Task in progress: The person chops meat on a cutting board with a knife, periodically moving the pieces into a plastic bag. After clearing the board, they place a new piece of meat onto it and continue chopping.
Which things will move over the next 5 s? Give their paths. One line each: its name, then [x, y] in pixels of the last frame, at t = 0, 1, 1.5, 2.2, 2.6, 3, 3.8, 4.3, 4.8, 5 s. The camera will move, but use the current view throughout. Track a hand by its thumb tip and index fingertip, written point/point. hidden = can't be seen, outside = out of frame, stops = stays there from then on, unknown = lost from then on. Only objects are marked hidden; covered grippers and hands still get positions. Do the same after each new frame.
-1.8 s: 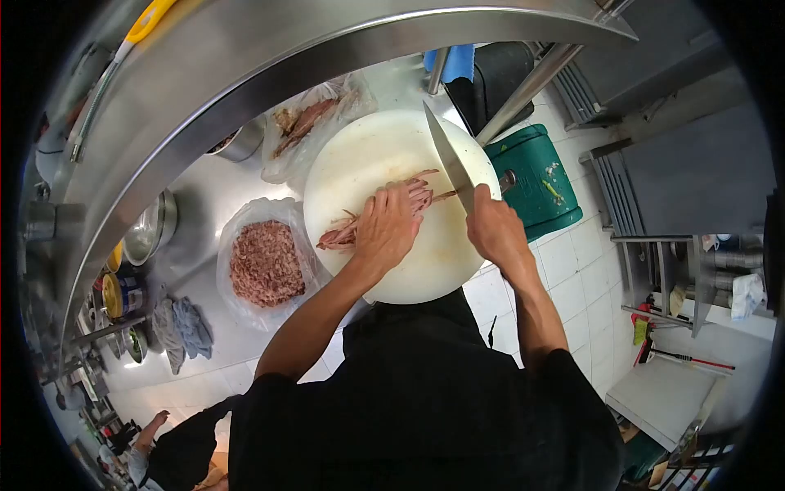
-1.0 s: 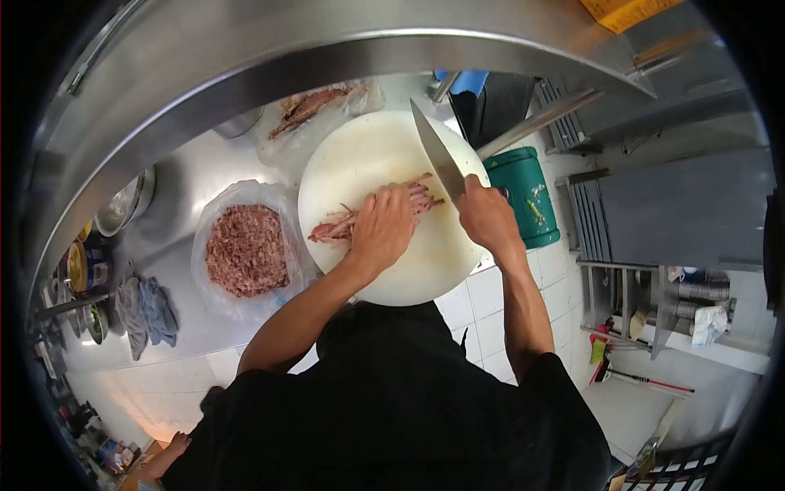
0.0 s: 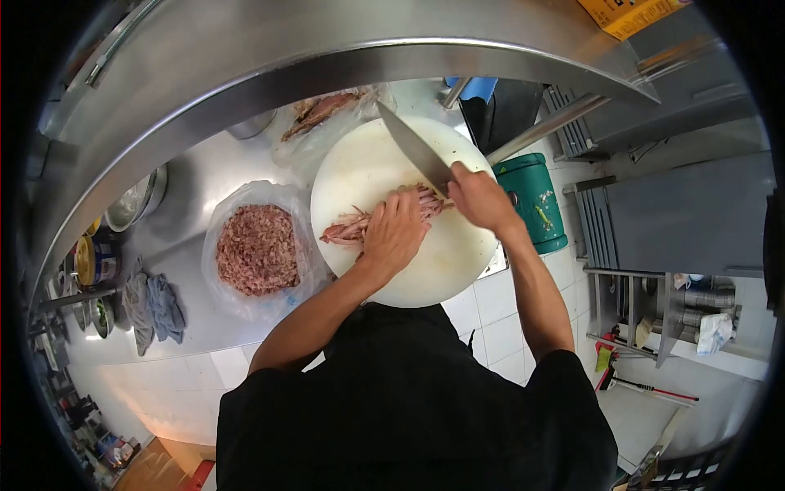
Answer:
large kitchen knife: [421, 155] [449, 167] [439, 165] [444, 148] [472, 154] [473, 167] [420, 144] [417, 147] [397, 154] [452, 148]
left hand: [426, 225]/[414, 192] [418, 233]/[423, 215] [417, 233]/[419, 218] [419, 216]/[408, 196] [433, 213]/[408, 168] [434, 222]/[407, 171] [414, 231]/[412, 202] [417, 227]/[412, 201] [413, 234]/[411, 202] [413, 237]/[414, 209]
right hand: [455, 185]/[462, 181] [469, 221]/[475, 216] [464, 196]/[470, 192] [468, 189]/[474, 183] [491, 186]/[499, 187] [493, 205]/[497, 205] [449, 184]/[457, 180] [448, 179]/[457, 175] [429, 176]/[439, 173] [475, 183]/[481, 178]

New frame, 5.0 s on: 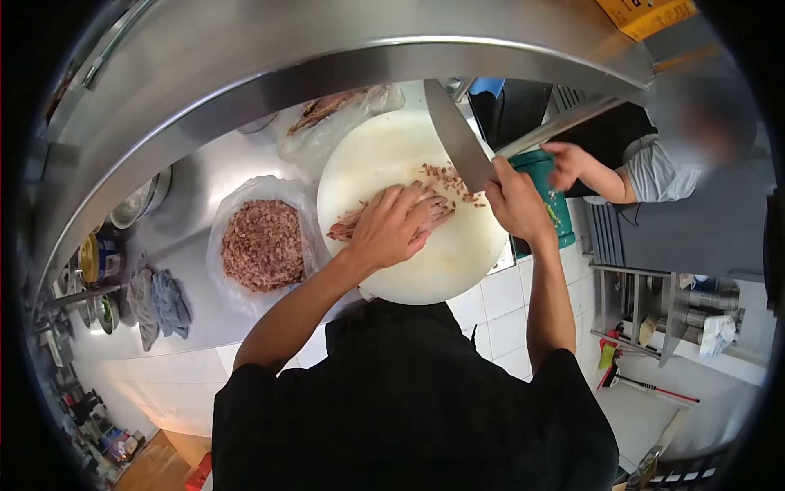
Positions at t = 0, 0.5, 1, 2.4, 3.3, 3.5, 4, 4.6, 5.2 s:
large kitchen knife: [462, 145] [465, 177] [419, 153] [440, 173] [430, 155] [411, 158] [422, 147] [496, 224] [496, 244]
bunch of sliced meat strips: [389, 216] [393, 215] [388, 216] [388, 215] [393, 213] [388, 214] [392, 215] [409, 218] [404, 214]
left hand: [421, 234]/[423, 206] [419, 232]/[437, 199] [420, 233]/[428, 206] [419, 232]/[424, 211] [419, 229]/[417, 209] [418, 229]/[416, 211] [415, 231]/[416, 214] [415, 180]/[409, 163] [412, 190]/[413, 181]
right hand: [485, 180]/[491, 176] [488, 232]/[495, 221] [449, 191]/[458, 188] [468, 217]/[476, 210] [464, 194]/[472, 188] [442, 191]/[451, 186] [449, 179]/[458, 174] [501, 275]/[503, 254] [492, 289]/[499, 273]

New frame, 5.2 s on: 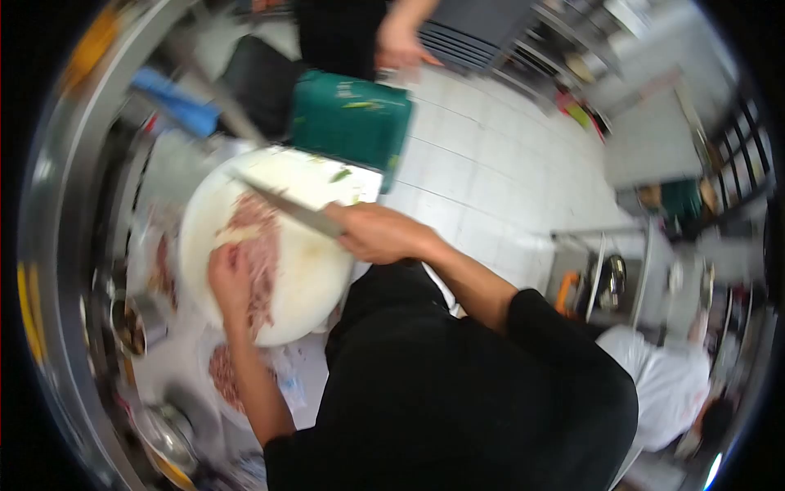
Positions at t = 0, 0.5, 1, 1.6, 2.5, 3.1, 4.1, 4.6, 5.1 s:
large kitchen knife: [300, 212] [308, 204] [287, 212] [251, 213] [247, 206] [244, 227] [231, 229] [189, 238] [208, 257]
bunch of sliced meat strips: [256, 268] [260, 255] [248, 276] [247, 288] [249, 297] [246, 287] stops
left hand: [238, 251]/[233, 246] [272, 264]/[235, 244] [264, 273]/[235, 255] [270, 277]/[256, 265] [267, 281]/[252, 270] stops
right hand: [345, 239]/[337, 221] [353, 245]/[353, 228] [338, 232]/[326, 212] [296, 219]/[294, 213] [290, 206]/[287, 202] [290, 231]/[291, 222] [271, 235]/[267, 220] [230, 237]/[232, 223] [239, 245]/[238, 232]

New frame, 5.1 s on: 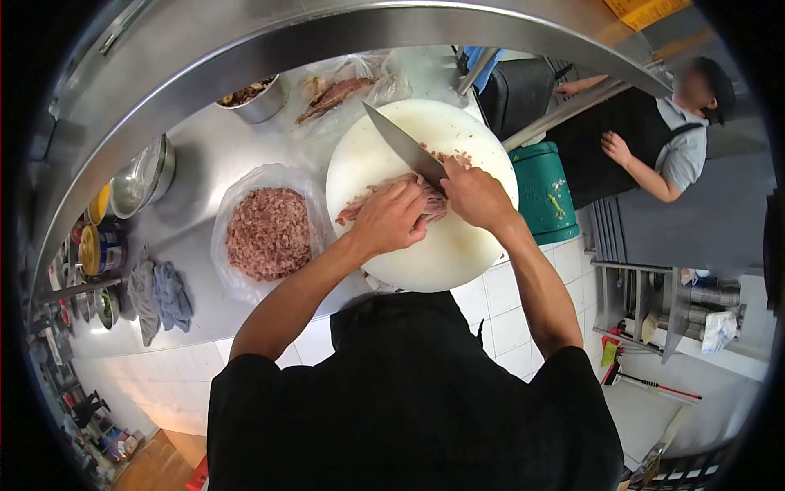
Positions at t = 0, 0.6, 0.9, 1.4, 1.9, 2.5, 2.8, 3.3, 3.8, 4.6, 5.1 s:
large kitchen knife: [411, 151] [390, 152] [458, 137] [455, 155] [417, 158] [419, 133] [446, 144] [441, 168] [444, 147] [407, 135] [433, 118]
left hand: [419, 222]/[419, 203] [416, 221]/[419, 205] [418, 222]/[420, 206] [412, 220]/[420, 202] [413, 220]/[419, 202] [412, 223]/[417, 205] [415, 221]/[419, 203] [403, 229]/[419, 207] stops
right hand: [445, 182]/[452, 174] [430, 179]/[440, 170] [480, 176]/[488, 172] [476, 212]/[485, 205] [451, 201]/[461, 196] [457, 172]/[465, 166] [474, 179]/[479, 174] [465, 222]/[472, 214] [467, 210]/[476, 201] [444, 169]/[456, 163] [461, 142]/[472, 139]

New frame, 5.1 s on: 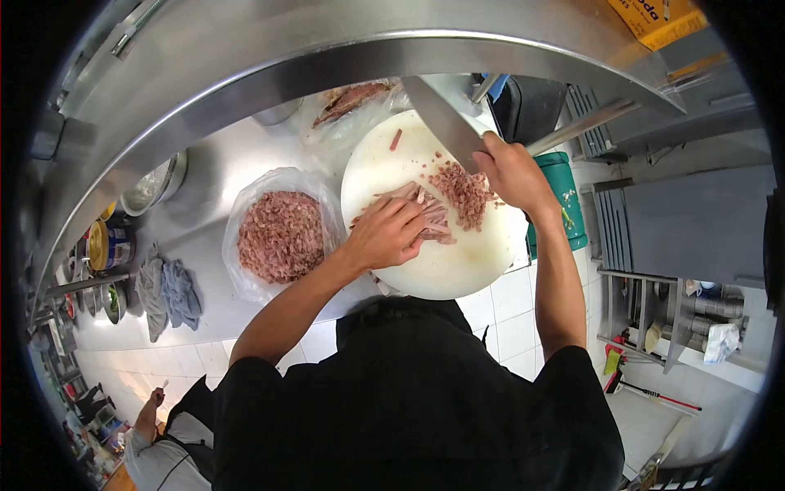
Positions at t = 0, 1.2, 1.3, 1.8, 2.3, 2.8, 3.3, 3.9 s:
large kitchen knife: [450, 129] [457, 202] [466, 204] [488, 186] [439, 174] [448, 150] [422, 153] [408, 140]
left hand: [415, 238]/[422, 219] [423, 230]/[426, 222] [424, 228]/[426, 221] [426, 240]/[437, 229] [420, 237]/[426, 225] stops
right hand: [477, 155]/[488, 152] [462, 260]/[471, 254] [475, 255]/[485, 247] [504, 234]/[509, 226] [467, 225]/[474, 219] [478, 201]/[485, 193] [457, 190]/[463, 179] [445, 165]/[448, 156]

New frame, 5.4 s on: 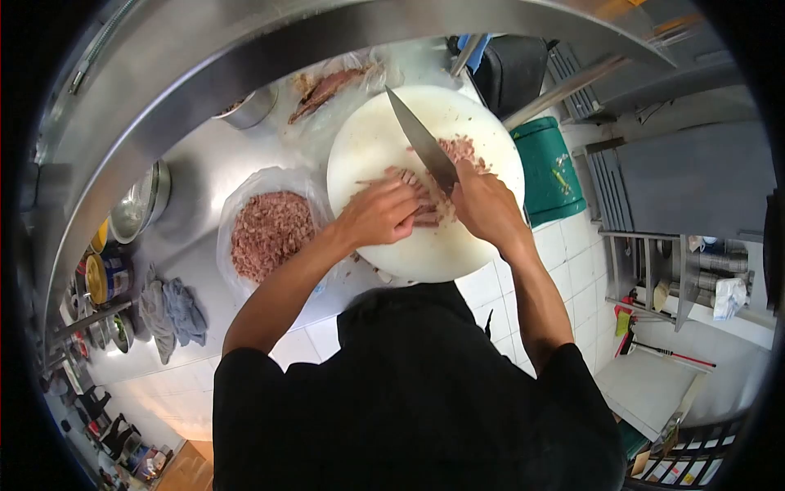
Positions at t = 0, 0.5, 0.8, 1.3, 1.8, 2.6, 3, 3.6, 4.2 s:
large kitchen knife: [426, 147] [425, 124] [402, 141] [527, 142] [506, 157] [447, 137] [439, 136] [488, 162] [496, 171]
left hand: [406, 219]/[413, 209] [407, 218]/[415, 209] [407, 220]/[414, 212] [433, 216]/[421, 158] [432, 204]/[412, 156] [406, 212]/[412, 201] [406, 212]/[411, 202] [389, 154]/[394, 151] [424, 216]/[412, 170]
right hand: [459, 189]/[466, 178] [463, 163]/[466, 151] [439, 163]/[441, 155] [544, 185]/[547, 192] [526, 204]/[527, 197] [473, 190]/[482, 183] [471, 178]/[477, 171] [507, 204]/[511, 202] [515, 213]/[519, 212]

